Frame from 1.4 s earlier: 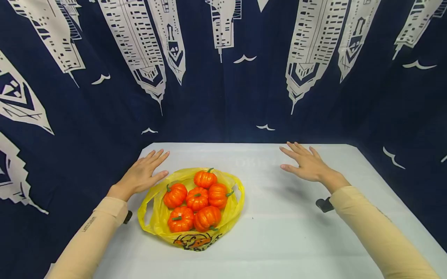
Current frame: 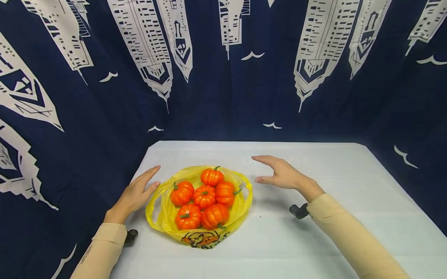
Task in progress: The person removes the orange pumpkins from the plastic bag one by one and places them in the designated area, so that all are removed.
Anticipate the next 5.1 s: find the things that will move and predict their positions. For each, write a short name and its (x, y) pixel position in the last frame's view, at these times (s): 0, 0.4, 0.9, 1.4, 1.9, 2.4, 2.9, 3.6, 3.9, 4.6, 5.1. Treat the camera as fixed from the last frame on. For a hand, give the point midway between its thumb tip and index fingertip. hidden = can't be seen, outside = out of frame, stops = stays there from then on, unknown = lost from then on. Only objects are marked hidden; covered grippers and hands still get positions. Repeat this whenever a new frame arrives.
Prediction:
left hand: (164, 174) (166, 176) (166, 179) (167, 181) (167, 182) (167, 184) (165, 185) (162, 187) stops
right hand: (259, 168) (247, 175) (238, 182) (233, 185) (231, 187) stops

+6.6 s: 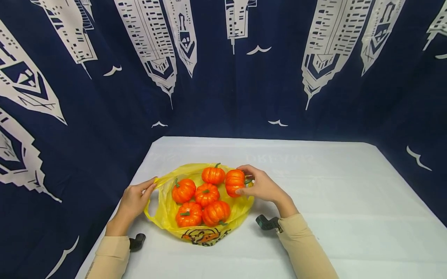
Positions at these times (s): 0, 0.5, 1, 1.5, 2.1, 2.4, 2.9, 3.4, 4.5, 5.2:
small orange pumpkin: (235, 183) (243, 177) (251, 173) (260, 169) (267, 165) (270, 164) (275, 162) (277, 160) (276, 162) (275, 167)
right hand: (240, 181) (247, 175) (256, 170) (265, 166) (272, 162) (274, 161) (280, 159) (282, 157) (284, 160) (281, 164)

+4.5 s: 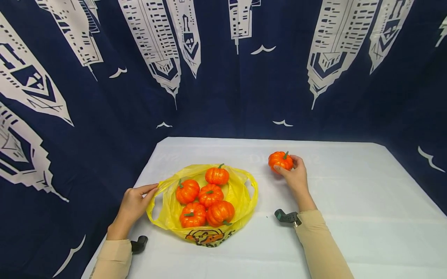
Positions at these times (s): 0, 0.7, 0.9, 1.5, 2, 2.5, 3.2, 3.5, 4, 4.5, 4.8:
right hand: (289, 161) (286, 165) (285, 166) (287, 166) (290, 163) (284, 156) (253, 170) (248, 177) (234, 190) (229, 201) (227, 205)

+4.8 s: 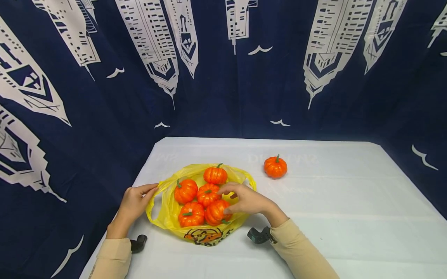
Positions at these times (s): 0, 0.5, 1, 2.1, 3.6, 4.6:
small orange pumpkin: (219, 212) (219, 212) (219, 212) (223, 200) (233, 185) (243, 177)
right hand: (225, 204) (223, 208) (224, 211) (230, 194) (241, 179) (251, 170)

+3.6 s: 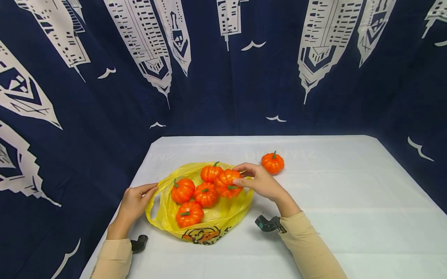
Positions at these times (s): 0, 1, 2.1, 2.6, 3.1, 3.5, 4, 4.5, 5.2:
small orange pumpkin: (229, 184) (239, 175) (252, 163) (257, 160) (266, 156) (275, 153) (284, 152) (296, 151) (298, 158)
right hand: (237, 177) (247, 168) (262, 155) (268, 153) (279, 148) (289, 147) (298, 146) (311, 148) (312, 155)

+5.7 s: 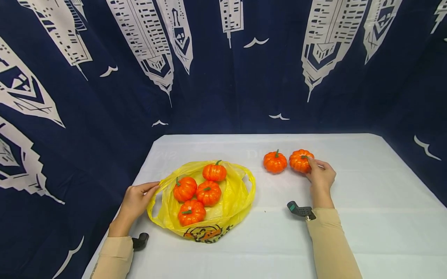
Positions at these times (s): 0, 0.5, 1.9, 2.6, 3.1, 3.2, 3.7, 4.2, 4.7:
right hand: (316, 158) (316, 160) (325, 158) (323, 141) (305, 142) (301, 144) (281, 149) (266, 155) (258, 159)

